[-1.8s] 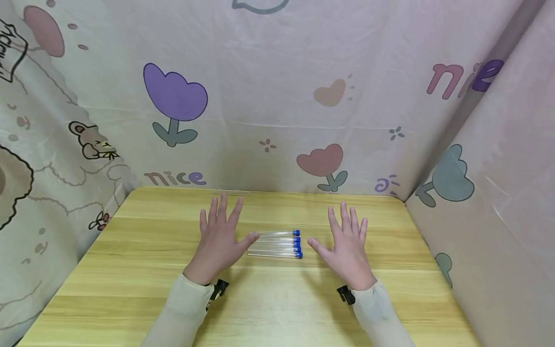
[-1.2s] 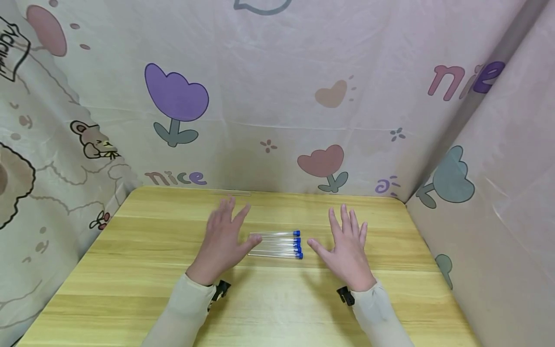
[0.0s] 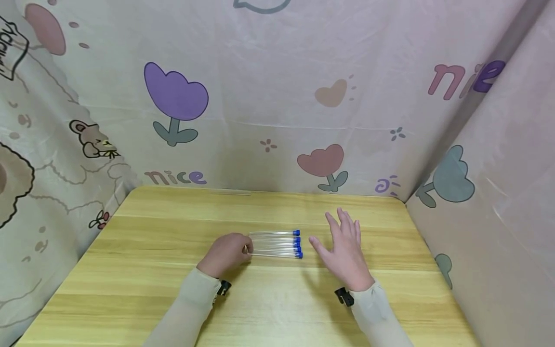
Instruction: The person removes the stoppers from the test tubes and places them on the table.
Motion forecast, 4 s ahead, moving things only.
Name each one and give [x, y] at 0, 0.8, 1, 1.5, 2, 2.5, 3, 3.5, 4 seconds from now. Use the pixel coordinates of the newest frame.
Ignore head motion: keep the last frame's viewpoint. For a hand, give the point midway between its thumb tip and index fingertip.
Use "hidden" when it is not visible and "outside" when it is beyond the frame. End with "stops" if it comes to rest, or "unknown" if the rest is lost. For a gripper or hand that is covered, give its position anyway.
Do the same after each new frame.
clear test tube: [273, 254] [273, 255] [273, 256] [279, 251] [281, 235] [284, 234] stops
blue stopper: [300, 255] [300, 255] [300, 255] [307, 247] [313, 233] [320, 230] stops
left hand: [244, 259] [246, 260] [247, 261] [253, 259] [250, 240] [251, 240] [252, 236] stops

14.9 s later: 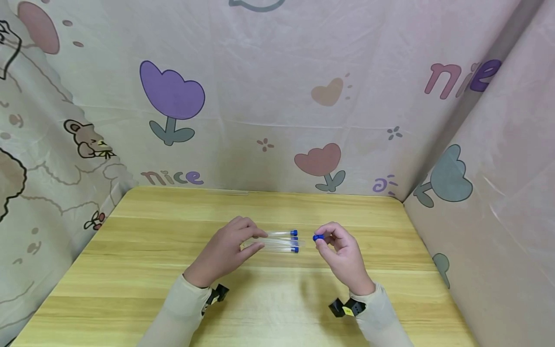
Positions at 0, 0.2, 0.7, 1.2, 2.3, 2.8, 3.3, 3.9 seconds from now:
clear test tube: [277, 242] [278, 243] [276, 245] [274, 249] [271, 256] [269, 259] [267, 261] [267, 263]
left hand: [259, 244] [259, 245] [260, 247] [259, 252] [258, 258] [250, 260] stops

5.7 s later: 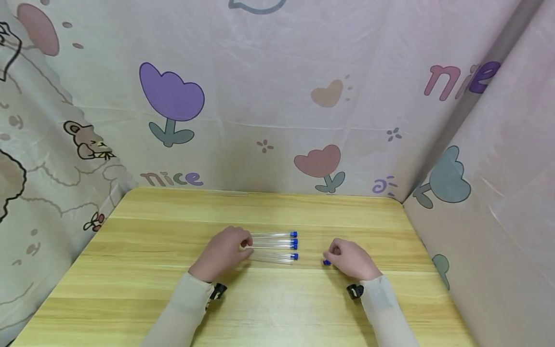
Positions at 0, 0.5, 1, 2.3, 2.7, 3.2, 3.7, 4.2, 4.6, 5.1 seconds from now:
clear test tube with blue stopper: [271, 255] [271, 255] [271, 255] [272, 255] [272, 256] [272, 253] [275, 237] [285, 230] [289, 230] [286, 235]
left hand: [245, 252] [248, 245] [245, 241] [243, 255] [243, 255] [242, 255] [245, 245] [247, 233] [249, 233] [253, 236]
right hand: [322, 256] [319, 238] [312, 243] [308, 247] [308, 248] [308, 249] [310, 245] [314, 232] stops

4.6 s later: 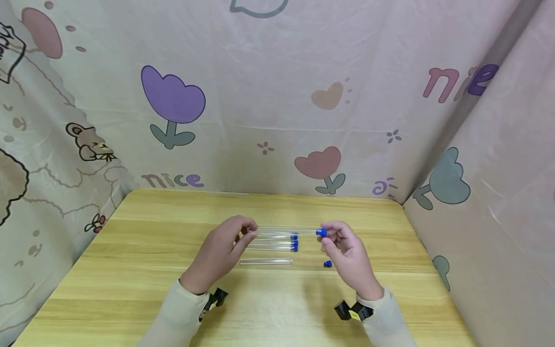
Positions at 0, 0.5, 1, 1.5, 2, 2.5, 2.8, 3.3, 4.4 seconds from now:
left hand: [250, 234] [254, 237] [255, 240] [256, 241] [255, 241] [252, 245] [259, 239] stops

